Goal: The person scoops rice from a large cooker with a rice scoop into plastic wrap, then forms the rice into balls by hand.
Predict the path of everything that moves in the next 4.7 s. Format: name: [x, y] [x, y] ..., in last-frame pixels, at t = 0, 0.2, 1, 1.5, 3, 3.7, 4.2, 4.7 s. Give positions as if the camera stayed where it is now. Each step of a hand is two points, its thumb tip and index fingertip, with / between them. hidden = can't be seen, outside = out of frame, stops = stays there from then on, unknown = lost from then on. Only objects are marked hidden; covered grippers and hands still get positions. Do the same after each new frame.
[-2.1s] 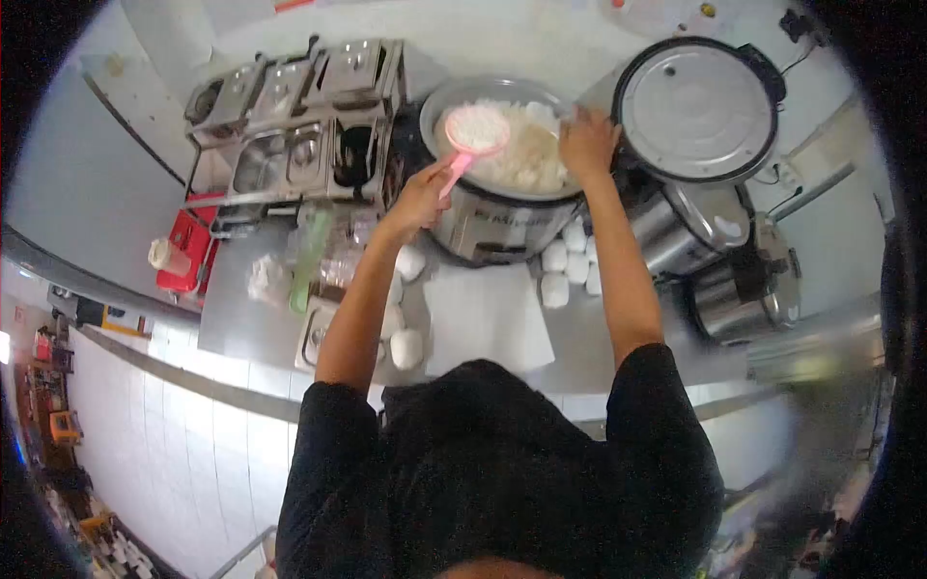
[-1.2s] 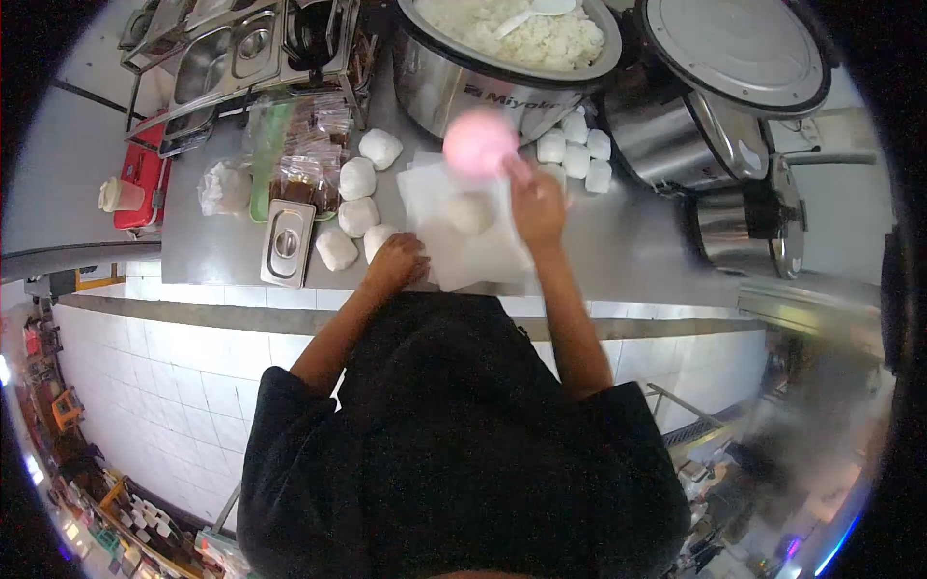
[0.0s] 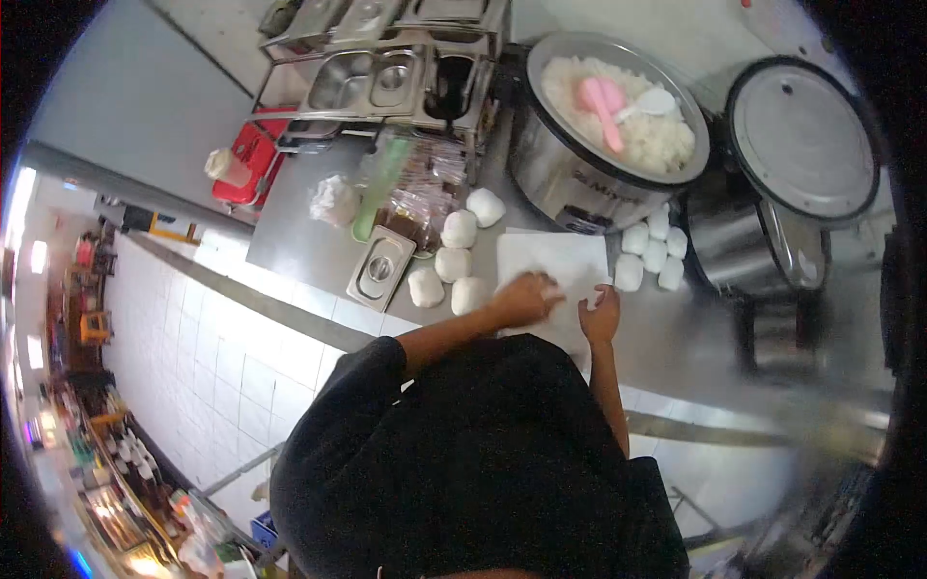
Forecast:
pink rice scoop: [603, 104] [603, 104] [603, 104] [603, 104] [603, 104] [602, 100] [600, 106] [631, 66]
white wrapper with rice portion: [558, 282] [559, 278] [547, 309] [551, 299] [661, 281] [653, 285] stops
left hand: [547, 307]/[559, 295] [544, 322]/[558, 308] [526, 315]/[534, 296] [536, 284]/[538, 274] [571, 280]/[578, 254] [536, 238]/[536, 207] [539, 162]/[513, 119] [577, 183]/[524, 120]
right hand: [580, 294]/[591, 289] [577, 279]/[587, 270] [565, 339]/[569, 324] [569, 305]/[578, 303] [650, 268]/[676, 282] [622, 127]/[627, 124] [601, 101]/[615, 94] [633, 53]/[638, 51]

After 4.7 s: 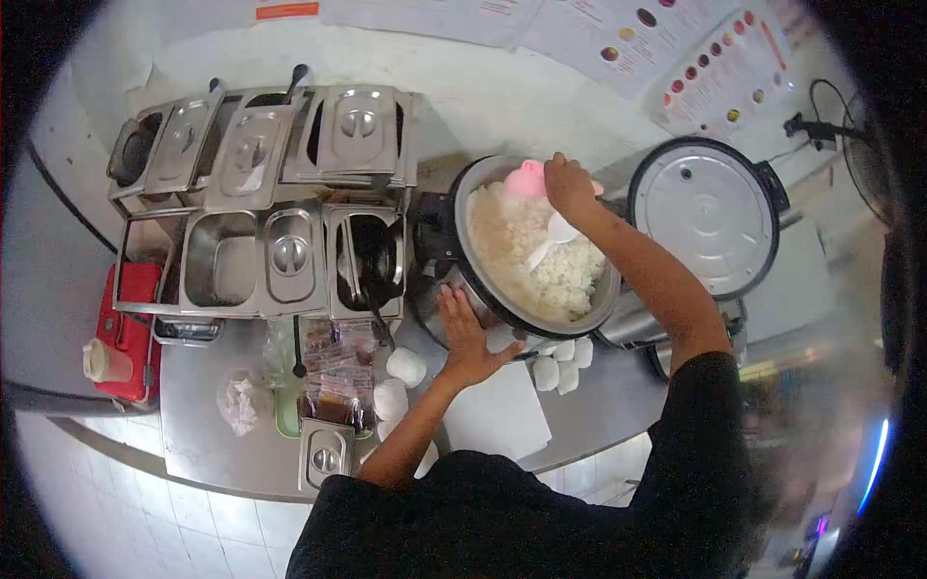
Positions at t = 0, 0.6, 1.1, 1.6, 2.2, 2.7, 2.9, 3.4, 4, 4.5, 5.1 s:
pink rice scoop: [530, 178] [517, 245] [543, 262] [559, 194] [504, 242] [509, 234] [502, 234] [516, 251] [504, 257] [492, 240] [519, 277]
white rice paddle: [558, 233] [558, 233] [558, 233] hidden hidden [598, 181] [547, 239] [562, 270] [552, 277] [547, 276] [605, 298]
left hand: [519, 346]/[458, 294] [512, 343]/[460, 293] [492, 332]/[465, 295] [586, 253]/[582, 256] [519, 302]/[501, 292] [510, 287]/[504, 267] [497, 280]/[495, 260] [516, 291]/[507, 277] [508, 303]/[506, 286] [502, 293]/[504, 273] [530, 365]/[524, 337]
right hand: [550, 181]/[552, 175] [551, 262]/[557, 258] [574, 293]/[570, 302] [572, 234]/[557, 240] [541, 262]/[549, 253] [615, 225]/[621, 199] [582, 271]/[572, 254] [594, 295]/[582, 280] [585, 298]/[573, 282] [573, 307]/[562, 290] [620, 313]/[619, 315]

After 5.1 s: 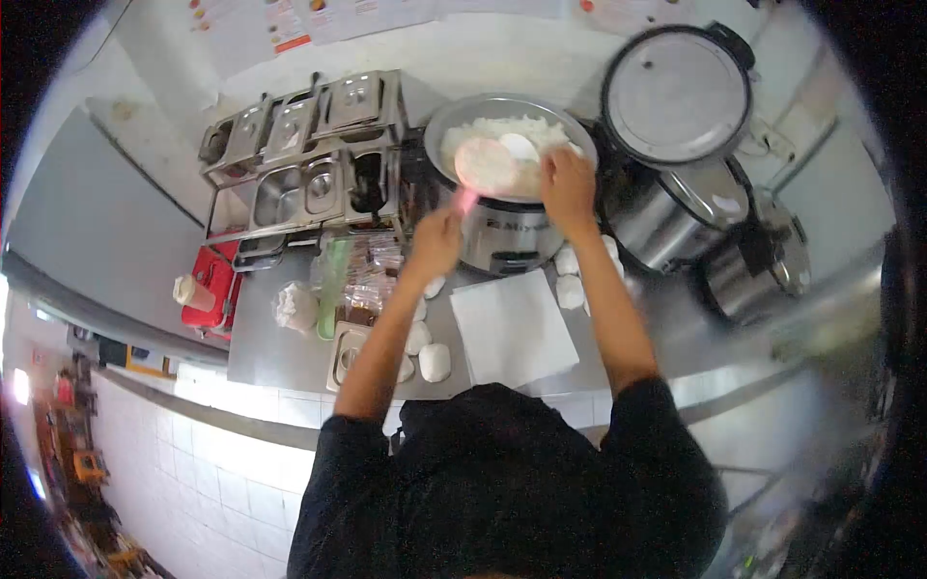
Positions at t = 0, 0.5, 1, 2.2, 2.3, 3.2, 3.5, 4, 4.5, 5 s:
pink rice scoop: [482, 171] [571, 280] [518, 337] [500, 134] stops
white rice paddle: [521, 149] [508, 156] [494, 163] stops
white wrapper with rice portion: [513, 329] [506, 316] [509, 333] [513, 339] [511, 335] [515, 315] [521, 334] [517, 334] [517, 334] [548, 319]
left hand: [469, 217]/[468, 200] [496, 369]/[503, 333] [488, 383]/[492, 378] [475, 362]/[480, 343] [484, 336]/[483, 316] [519, 340]/[525, 328] [521, 347]/[529, 326] [491, 340]/[494, 326] [502, 350]/[505, 325] [547, 335]/[553, 301]
right hand: [549, 164]/[552, 167] [552, 313]/[550, 294] [541, 346]/[532, 325] [553, 362]/[552, 362] [554, 341]/[555, 346] [545, 320]/[546, 306] [548, 353]/[544, 342] [542, 343]/[546, 336] [530, 351]/[531, 348] [543, 313]/[553, 307]

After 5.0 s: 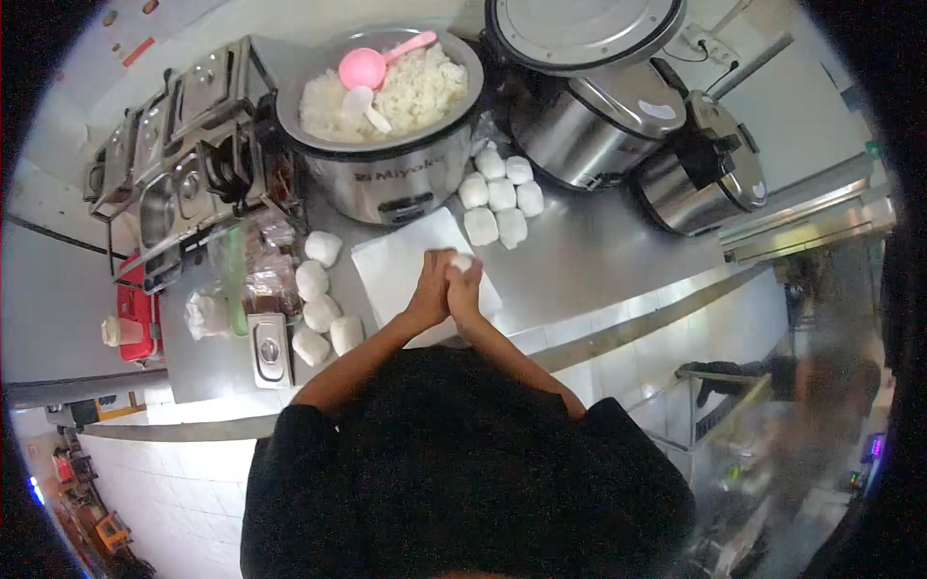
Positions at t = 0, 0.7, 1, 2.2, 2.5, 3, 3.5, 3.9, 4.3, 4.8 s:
pink rice scoop: [369, 65] [369, 65] [369, 65] [400, 115] [402, 89] [396, 14] [329, 77] [323, 100] stops
white rice paddle: [362, 106] [362, 106] [362, 106] [362, 106] [362, 106] [370, 103] [379, 101] [386, 99] [385, 100] [373, 27]
white wrapper with rice portion: [459, 263] [539, 236] stops
left hand: [457, 284]/[456, 246] [408, 308]/[402, 274] [331, 214]/[283, 188] [376, 182]/[293, 154] [337, 173]/[279, 151] [372, 42]/[388, 51] [287, 118]/[295, 100] [292, 141]/[298, 131] [295, 137]/[300, 125] [298, 137]/[300, 123]
right hand: [448, 261]/[460, 251] [539, 214]/[565, 217] [402, 50]/[403, 46] [407, 119]/[427, 108] [427, 100]/[449, 110] [381, 41]/[365, 53] [339, 133]/[353, 125] [397, 120]/[403, 99] [394, 110]/[402, 83] [394, 39]/[409, 44]

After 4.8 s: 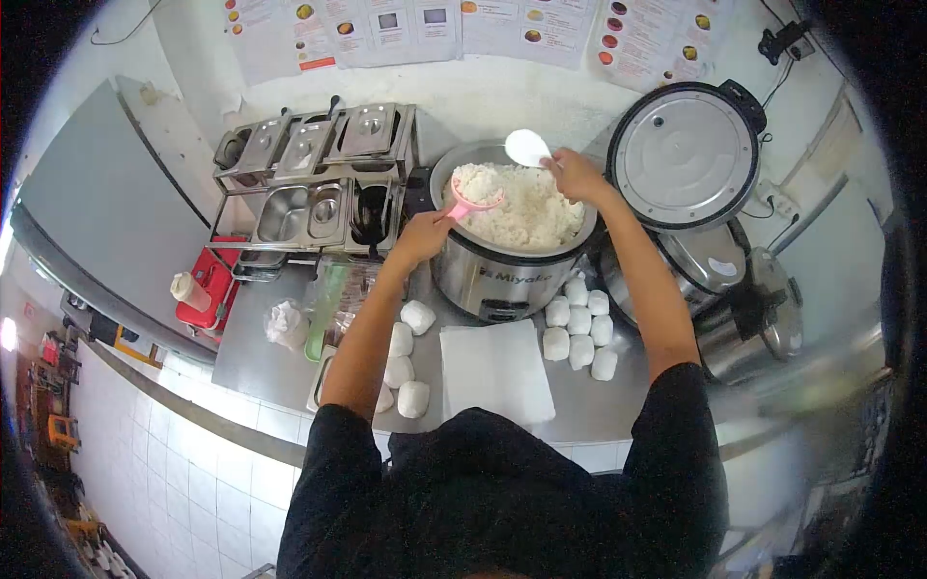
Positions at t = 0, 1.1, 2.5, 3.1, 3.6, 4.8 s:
pink rice scoop: [474, 193] [486, 197] [512, 300] [492, 350] [502, 188] [502, 188]
white rice paddle: [530, 151] [486, 184] [544, 187] stops
white wrapper with rice portion: [495, 372] [495, 372] [495, 372] [490, 383] [489, 378] [491, 353]
left hand: [452, 219]/[452, 207] [459, 221]/[457, 208] [492, 346]/[484, 346] [465, 423]/[464, 417] [463, 399]/[461, 393] [485, 379]/[491, 361]
right hand: [546, 168]/[553, 175] [508, 187]/[520, 207] [510, 336]/[499, 318] [512, 367]/[512, 355] [512, 347]/[513, 342] [512, 357]/[516, 346]

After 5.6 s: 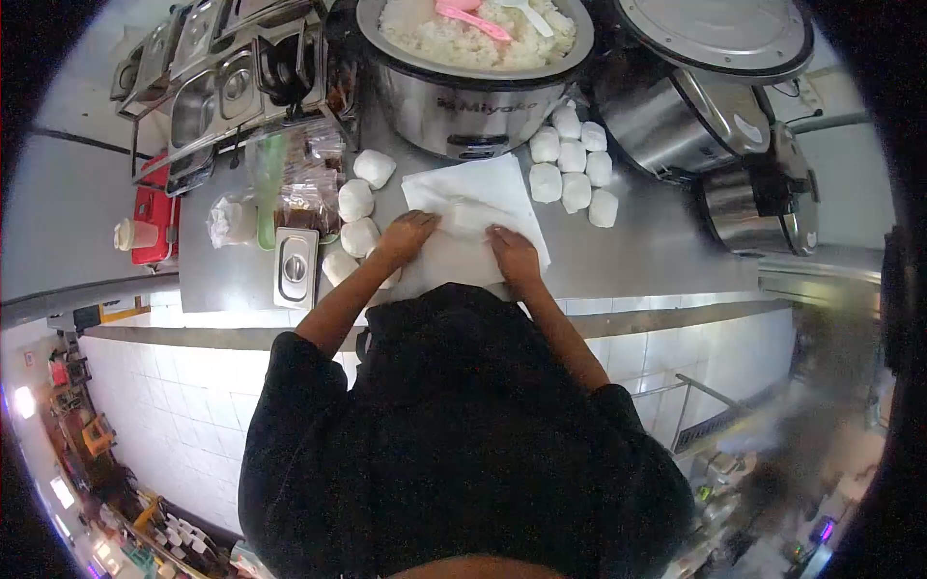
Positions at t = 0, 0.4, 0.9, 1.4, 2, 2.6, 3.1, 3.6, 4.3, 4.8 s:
pink rice scoop: [463, 10] [463, 10] [463, 10] [463, 10] [463, 10] [463, 10] outside [448, 23] outside [431, 19]
white wrapper with rice portion: [463, 221] [467, 212] [469, 232] [494, 202] [650, 183] [635, 186] [624, 188] stops
left hand: [428, 233]/[439, 216] [448, 207]/[445, 194] [462, 236]/[462, 193] [506, 225]/[488, 192] [562, 213]/[581, 188] [378, 194]/[375, 177] [369, 159]/[367, 136] [448, 99]/[369, 64] [450, 46]/[435, 32] [381, 75]/[377, 70]
right hand: [492, 246]/[492, 232] [491, 220]/[502, 210] [483, 225]/[486, 226] [500, 208]/[504, 182] [642, 163]/[655, 181] [497, 8]/[499, 3] outside [479, 25]/[495, 15] [543, 2]/[527, 21] [460, 18]/[467, 9]

